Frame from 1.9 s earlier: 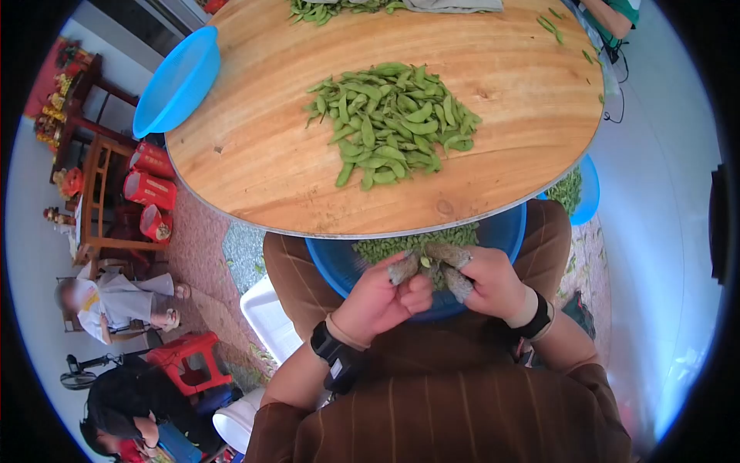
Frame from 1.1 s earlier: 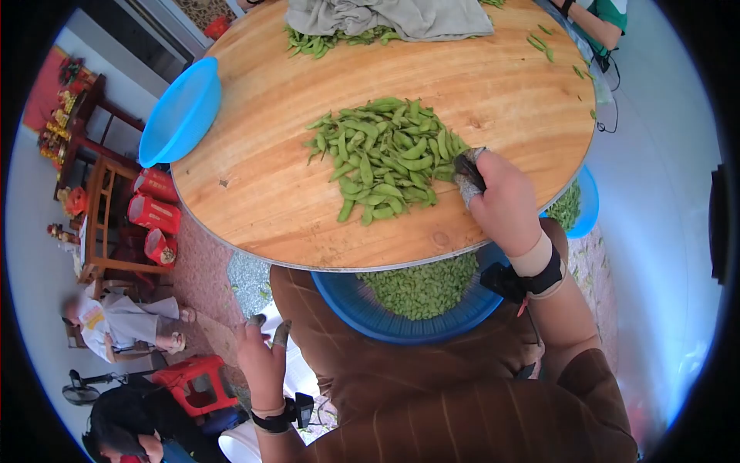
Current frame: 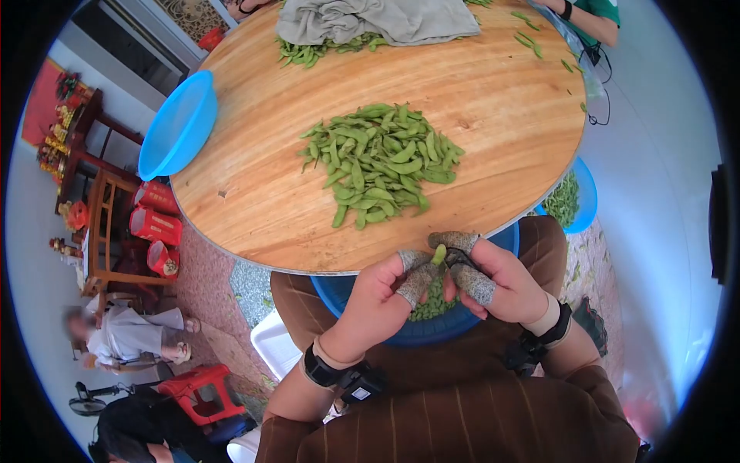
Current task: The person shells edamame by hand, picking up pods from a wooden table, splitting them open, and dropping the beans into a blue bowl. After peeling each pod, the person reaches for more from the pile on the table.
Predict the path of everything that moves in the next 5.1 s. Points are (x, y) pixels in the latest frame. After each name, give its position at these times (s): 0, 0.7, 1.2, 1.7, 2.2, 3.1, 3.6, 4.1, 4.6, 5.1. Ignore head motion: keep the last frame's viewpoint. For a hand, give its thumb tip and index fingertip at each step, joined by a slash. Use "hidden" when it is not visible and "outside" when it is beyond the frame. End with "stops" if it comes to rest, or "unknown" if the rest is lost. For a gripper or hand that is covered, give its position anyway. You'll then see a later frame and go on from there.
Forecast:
small black shelling knife: (459, 258) (458, 263) (452, 273) (449, 283) (452, 280) (436, 296) (439, 280) (440, 298) (438, 300) (432, 303)
green edamame pod: (438, 256) (430, 258) (433, 272) (428, 280) (429, 299) (423, 311) (417, 308) (415, 304) (420, 316) (395, 315)
left hand: (425, 278)/(440, 259) (413, 285)/(423, 263) (427, 298)/(439, 300) (417, 301)/(426, 303) (408, 321)/(415, 312) (416, 322)/(420, 326) (405, 317)/(416, 315) (400, 310)/(414, 317) (410, 311)/(420, 322) (388, 308)/(399, 323)
right hand: (463, 279)/(437, 244) (460, 285)/(434, 248) (452, 286)/(435, 279) (448, 296)/(435, 291) (438, 301)/(444, 287) (431, 312)/(429, 299) (423, 300)/(426, 300) (423, 313)/(426, 300) (426, 324)/(430, 311) (426, 317)/(439, 303)

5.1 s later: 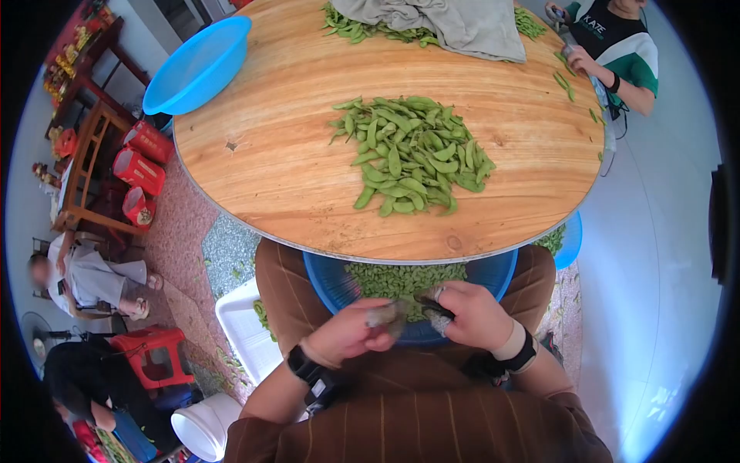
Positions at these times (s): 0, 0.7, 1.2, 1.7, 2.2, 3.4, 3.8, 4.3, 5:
small black shelling knife: (436, 307) (496, 206) (507, 203) (530, 235) (448, 288) (441, 296) (454, 294) (486, 236) (473, 277)
green edamame pod: hidden hidden (471, 221) (441, 268) (409, 315) (423, 292) (413, 295) (268, 313) hidden
green edamame pod: hidden (460, 205) (467, 214) (474, 223) (474, 223) (474, 223) (474, 223) (473, 219) (434, 268)
left hand: (394, 305)/(401, 321) (354, 300)/(347, 292) (453, 236)/(463, 213) (314, 284)/(314, 262) (410, 328)/(415, 301) (412, 299)/(428, 299) (402, 284)/(415, 296) (275, 313)/(267, 322) (425, 286)/(435, 291)
right hand: (428, 320)/(443, 308) (476, 217)/(482, 198) (483, 218)/(478, 199) (508, 258)/(505, 240) (429, 310)/(421, 298) (441, 311)/(418, 293) (446, 311)/(443, 290) (486, 252)/(493, 230) (459, 293)/(459, 274)

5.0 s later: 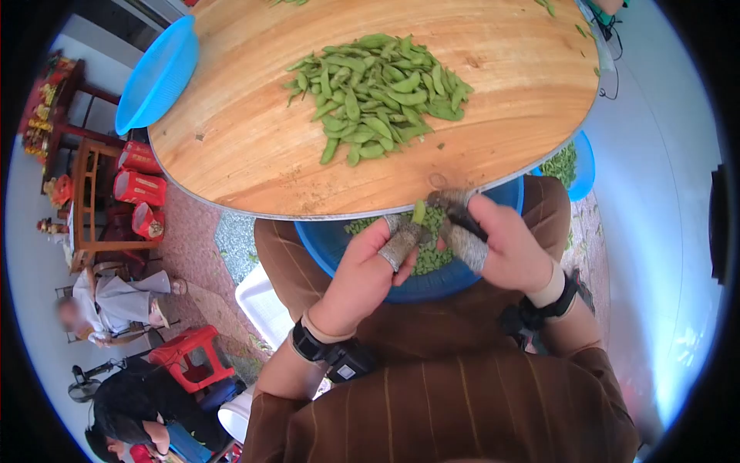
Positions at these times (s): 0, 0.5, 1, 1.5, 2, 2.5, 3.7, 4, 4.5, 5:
small black shelling knife: (464, 218) (450, 230) (450, 232) (440, 239) (426, 250) (432, 257) (429, 141) (433, 184) (442, 174) (449, 217)
green edamame pod: (419, 213) (422, 220) (428, 233) (414, 237) (408, 263) (412, 266) hidden hidden hidden hidden
left hand: (410, 235)/(423, 240) (404, 253)/(418, 239) (411, 256)/(417, 245) (409, 257)/(403, 249) (391, 281)/(399, 284) (393, 289)/(408, 284) (272, 273)/(260, 242) (366, 192)/(364, 167) (374, 184)/(391, 175) (401, 232)/(406, 211)
right hand: (448, 238)/(447, 216) (454, 261)/(428, 232) (448, 244)/(419, 232) (434, 251)/(412, 237) (426, 267)/(422, 245) (435, 269)/(434, 253) (418, 155)/(410, 125) (426, 187)/(411, 161) (438, 203)/(419, 154) (444, 236)/(418, 214)

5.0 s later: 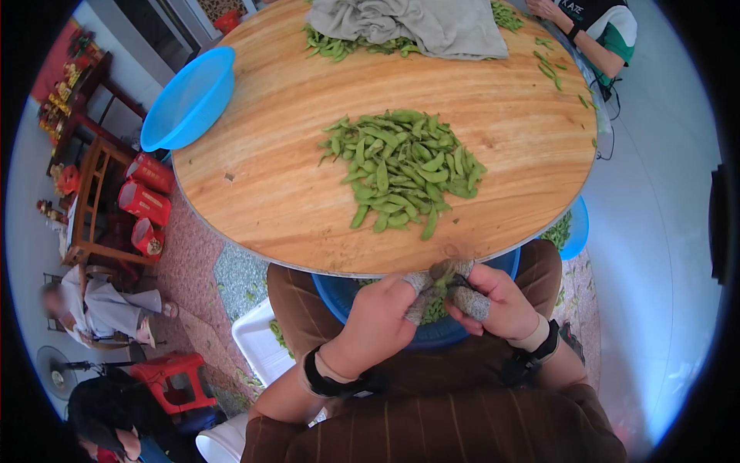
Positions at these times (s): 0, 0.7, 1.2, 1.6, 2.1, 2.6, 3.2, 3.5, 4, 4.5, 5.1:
small black shelling knife: (461, 282) (453, 294) (464, 291) (461, 292) (450, 292) (442, 292) (451, 295) (462, 291) (472, 230) (473, 264) (456, 295)
green edamame pod: (441, 281) (436, 289) (439, 312) (442, 317) (430, 308) (424, 311) (418, 296) hidden hidden hidden hidden
green edamame pod: (429, 225) (429, 225) (429, 225) (429, 225) (429, 225) (429, 225) (429, 225) (429, 225) (443, 224) (429, 279) (428, 286)
left hand: (420, 293)/(425, 276) (413, 300)/(425, 291) (419, 307)/(439, 315) (423, 332)/(426, 324) (429, 323)/(426, 326) (419, 308)/(417, 318) (412, 301)/(417, 290) (371, 305)/(379, 292) (312, 321)/(305, 300) (423, 298)/(433, 282) (424, 302)/(434, 296)
right hand: (456, 298)/(435, 278) (450, 306)/(441, 305) (454, 310)/(439, 296) (452, 303)/(451, 309) (443, 300)/(437, 306) (430, 299)/(429, 306) (437, 302)/(439, 307) (443, 298)/(450, 292) (454, 245)/(467, 230) (460, 290)/(448, 262) (456, 315)/(433, 277)

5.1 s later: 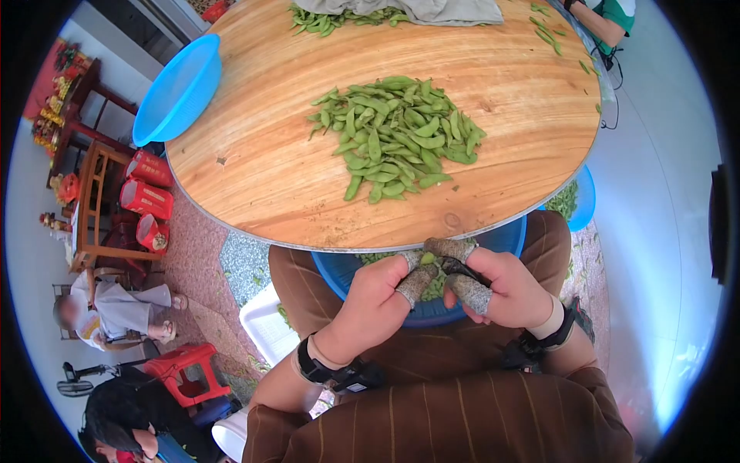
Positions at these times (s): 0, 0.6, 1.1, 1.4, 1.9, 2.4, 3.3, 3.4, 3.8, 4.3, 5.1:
small black shelling knife: (458, 267) (448, 272) (460, 285) (454, 281) (451, 270) (446, 273) (434, 278) (441, 271) (460, 190) (462, 266) (458, 267)
green edamame pod: (428, 259) (427, 272) (435, 288) (436, 281) (429, 276) (424, 283) (411, 290) (401, 290) hidden hidden hidden
green edamame pod: (434, 179) (434, 179) (434, 179) (434, 179) (434, 179) (434, 179) (434, 179) (434, 179) (434, 179) (429, 232) (424, 262)
left hand: (425, 276)/(435, 269) (412, 285)/(408, 286) (420, 284)/(434, 295) (415, 301)/(433, 299) (405, 302)/(425, 284) (414, 292)/(430, 269) (403, 294)/(413, 271) (395, 295)/(406, 271) (262, 323)/(264, 310) (423, 266)/(440, 249) (407, 290)/(416, 271)
right hand: (459, 289)/(433, 249) (448, 288)/(432, 282) (468, 293)/(442, 288) (446, 290)/(443, 263) (440, 287)/(442, 285) (440, 289)/(430, 290) (426, 296)/(434, 285) (439, 286)/(444, 277) (458, 199)/(461, 175) (447, 281)/(451, 249) (460, 289)/(432, 264)

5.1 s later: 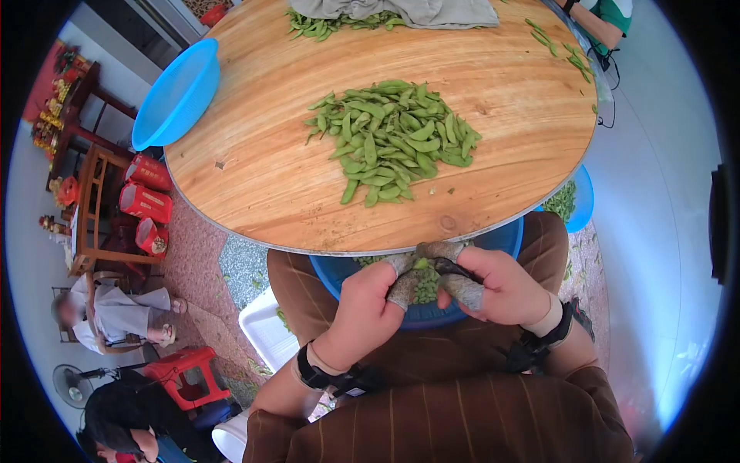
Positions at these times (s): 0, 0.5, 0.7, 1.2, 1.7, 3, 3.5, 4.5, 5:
small black shelling knife: (453, 269) (452, 281) (462, 276) (448, 279) (459, 281) (467, 282) (461, 250) (448, 277) (447, 291)
green edamame pod: (421, 264) (427, 275) (398, 269) (429, 283) hidden hidden hidden hidden hidden
green edamame pod: hidden hidden hidden hidden hidden (423, 182) (433, 274) (432, 281) (430, 295)
left hand: (404, 292)/(412, 274) (404, 269)/(423, 275) (410, 275)/(420, 280) (423, 293)/(427, 281) (424, 220)/(421, 211) (417, 212)/(405, 177) (432, 292)/(436, 274) (417, 288)/(428, 296) (410, 296)/(430, 292)
right hand: (456, 291)/(428, 266) (446, 293)/(430, 258) (450, 285)/(436, 254) (447, 292)/(453, 280) (468, 298)/(469, 284) (460, 296)/(469, 287) (446, 267)/(439, 259) (452, 287)/(427, 280) (450, 296)/(422, 283)

